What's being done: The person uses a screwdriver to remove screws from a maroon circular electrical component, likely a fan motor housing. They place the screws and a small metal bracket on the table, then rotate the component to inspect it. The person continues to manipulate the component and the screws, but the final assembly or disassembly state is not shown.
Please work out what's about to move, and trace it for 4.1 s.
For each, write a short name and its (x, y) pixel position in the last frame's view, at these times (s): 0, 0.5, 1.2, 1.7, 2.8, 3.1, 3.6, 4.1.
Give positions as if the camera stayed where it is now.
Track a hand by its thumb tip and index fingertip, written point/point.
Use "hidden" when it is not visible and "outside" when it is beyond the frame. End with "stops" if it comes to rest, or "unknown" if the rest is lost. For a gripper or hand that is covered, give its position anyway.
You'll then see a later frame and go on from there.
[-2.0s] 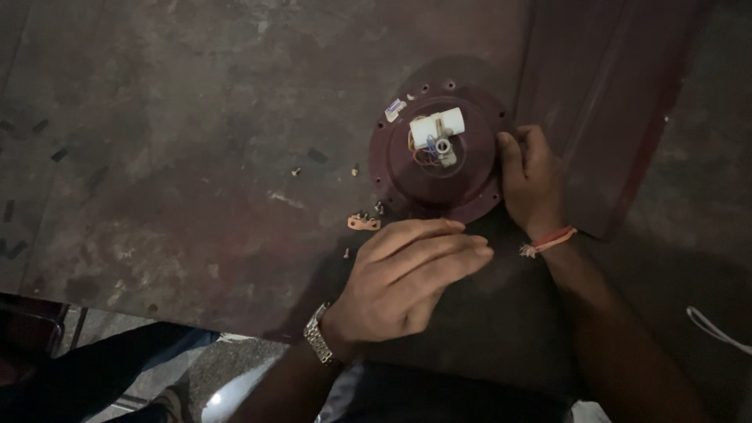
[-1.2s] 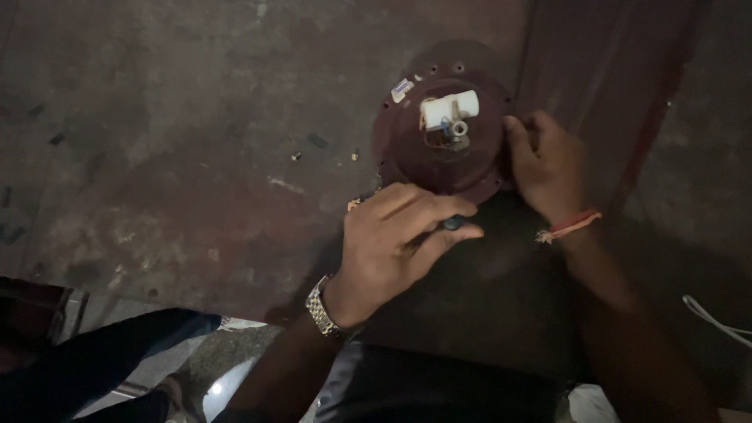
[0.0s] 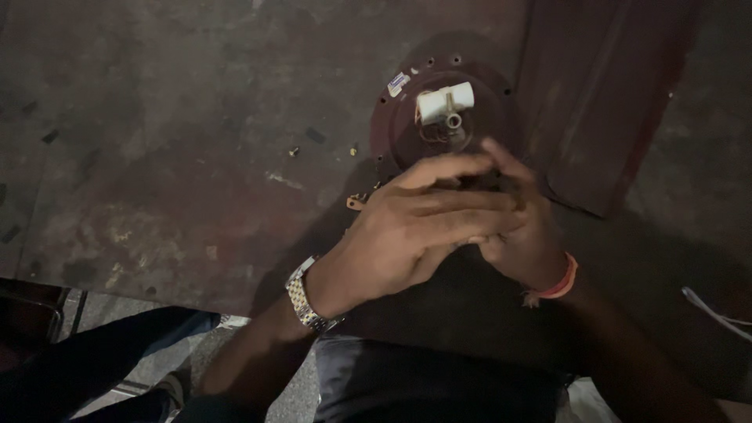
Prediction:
maroon fan motor housing: (444, 129) (446, 127) (448, 126) (444, 131) (444, 128) (447, 127) (436, 126) (421, 130)
small blue-handled screwdriver: (469, 224) (474, 222) (476, 230) hidden (460, 238) (455, 237) (446, 234) (440, 225)
left hand: (484, 236)/(511, 217) (483, 260)/(492, 198) (486, 262)/(482, 210) (492, 256)/(504, 227) (484, 256)/(481, 215) (461, 233)/(464, 219) (449, 234)/(457, 216) (456, 228)/(464, 202)
right hand: (467, 222)/(494, 156) (451, 229)/(480, 150) (453, 232)/(489, 146) (444, 228)/(462, 201) (455, 212)/(471, 174) (464, 218)/(528, 132) (411, 162)/(444, 14) (386, 150)/(425, 91)

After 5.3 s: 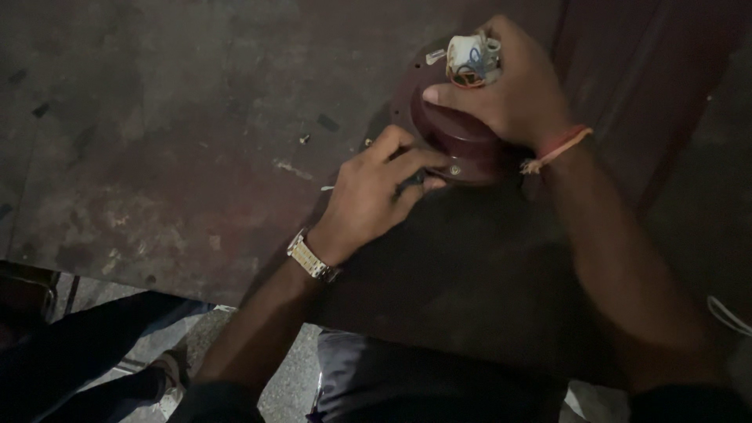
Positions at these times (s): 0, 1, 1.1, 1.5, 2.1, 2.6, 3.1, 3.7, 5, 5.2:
small blue-handled screwdriver: (376, 182) (378, 184) (380, 188) (394, 178) (328, 184) hidden hidden hidden hidden hidden
left hand: (439, 187)/(443, 159) (428, 182)/(439, 155) (434, 191)/(441, 163) (453, 182)/(450, 162) (388, 177)/(375, 150) (418, 134)/(422, 169) (425, 135)/(427, 168) (409, 134)/(412, 169) (410, 122)/(401, 152) (409, 116)/(406, 157)
right hand: (430, 100)/(472, 63) (476, 170)/(535, 95) (477, 172)/(529, 98) (472, 178)/(527, 97) (474, 178)/(528, 99) (474, 177)/(531, 101) (483, 178)/(536, 101) (547, 142)/(561, 95) (531, 138)/(557, 87) (534, 138)/(557, 87)

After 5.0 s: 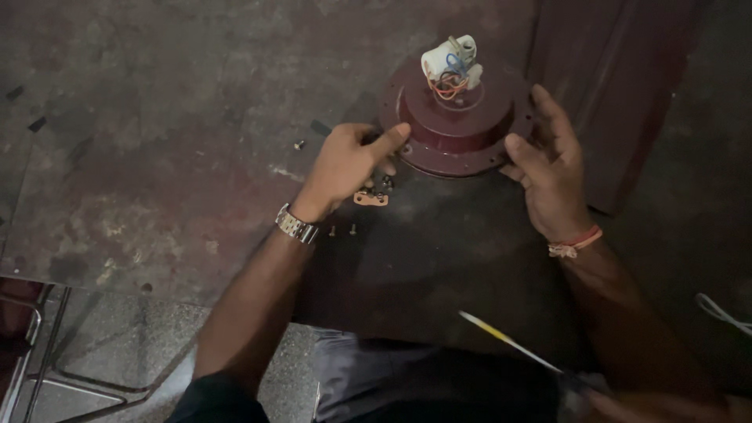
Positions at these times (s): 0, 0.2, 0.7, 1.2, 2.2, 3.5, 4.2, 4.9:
small blue-handled screwdriver: hidden hidden hidden hidden (375, 152) (309, 250) (301, 249) (316, 231)
left hand: (401, 125)/(393, 155) (400, 119)/(398, 159) (403, 125)/(400, 162) (404, 129)/(397, 166) (413, 147)/(401, 166) (353, 233)/(346, 221) (345, 234)/(334, 220) (361, 223)/(353, 204)
right hand: (514, 135)/(535, 89) (516, 135)/(535, 89) (520, 132)/(532, 86) (522, 132)/(533, 87) (523, 131)/(529, 91) (521, 130)/(520, 98) (522, 133)/(524, 102) (522, 131)/(524, 103)

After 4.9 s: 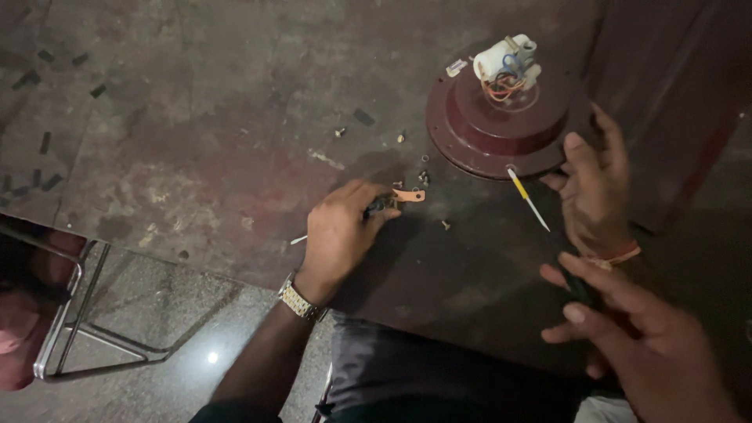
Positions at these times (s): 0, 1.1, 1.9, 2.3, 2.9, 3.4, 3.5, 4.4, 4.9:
small blue-handled screwdriver: (350, 216) (371, 169) (370, 173) (364, 172) (385, 180) (393, 185) (394, 187) (396, 192) (391, 186)
left hand: (395, 212)/(389, 192) (406, 143)/(408, 124) (415, 153)/(412, 135) (413, 157)/(402, 130) (433, 167)/(432, 138) (424, 194)/(449, 162) (424, 192)/(450, 161) (428, 198)/(453, 165) (424, 197)/(449, 161)
right hand: (577, 133)/(582, 103) (580, 134)/(584, 102) (576, 136)/(583, 101) (578, 140)/(586, 104) (568, 144)/(584, 106) (581, 150)/(588, 100) (579, 152)/(589, 99) (590, 138)/(587, 99) (586, 145)/(591, 101)

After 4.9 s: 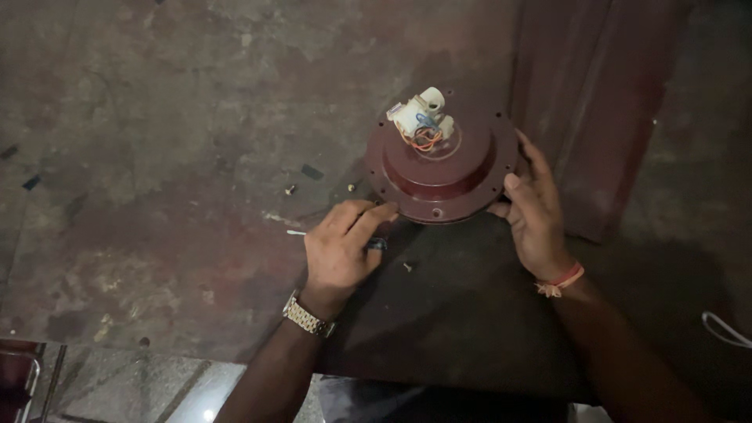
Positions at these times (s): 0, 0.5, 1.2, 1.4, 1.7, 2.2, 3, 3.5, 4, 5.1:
small blue-handled screwdriver: (341, 240) (347, 243) (275, 223) (267, 238) (270, 292) (293, 292) (306, 285) (266, 280) (241, 255) (210, 220)
left hand: (376, 243)/(391, 208) (392, 234)/(402, 213) (304, 187)/(296, 180) (299, 208)/(294, 199) (311, 267)/(306, 253) (336, 271)/(333, 255) (351, 266)/(345, 251) (306, 261)/(309, 244) (277, 227)/(273, 211) (237, 193)/(244, 175)

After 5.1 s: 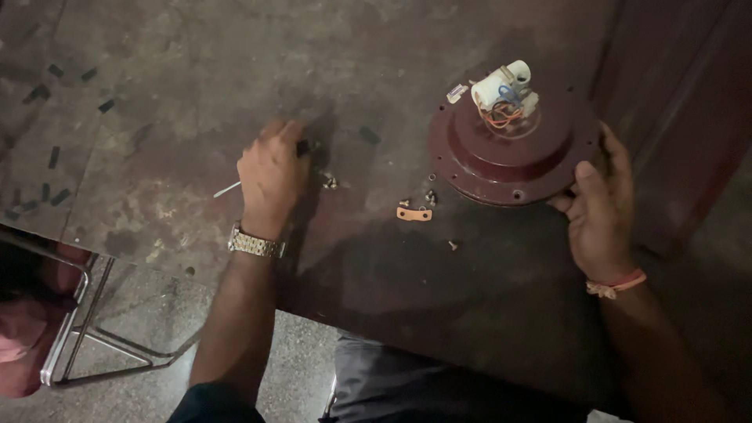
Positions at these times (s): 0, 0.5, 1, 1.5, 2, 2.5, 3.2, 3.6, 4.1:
small blue-handled screwdriver: (270, 166) (359, 211) (365, 195) (296, 164) (392, 222) (398, 262) (402, 254) (391, 256) (370, 240)
left hand: (299, 143)/(309, 126) (391, 208)/(407, 192) (419, 205)/(417, 192) (321, 147)/(335, 132) (428, 224)/(442, 204) (438, 264)/(455, 248) (453, 252)/(460, 240) (430, 253)/(444, 240) (409, 235)/(420, 212)

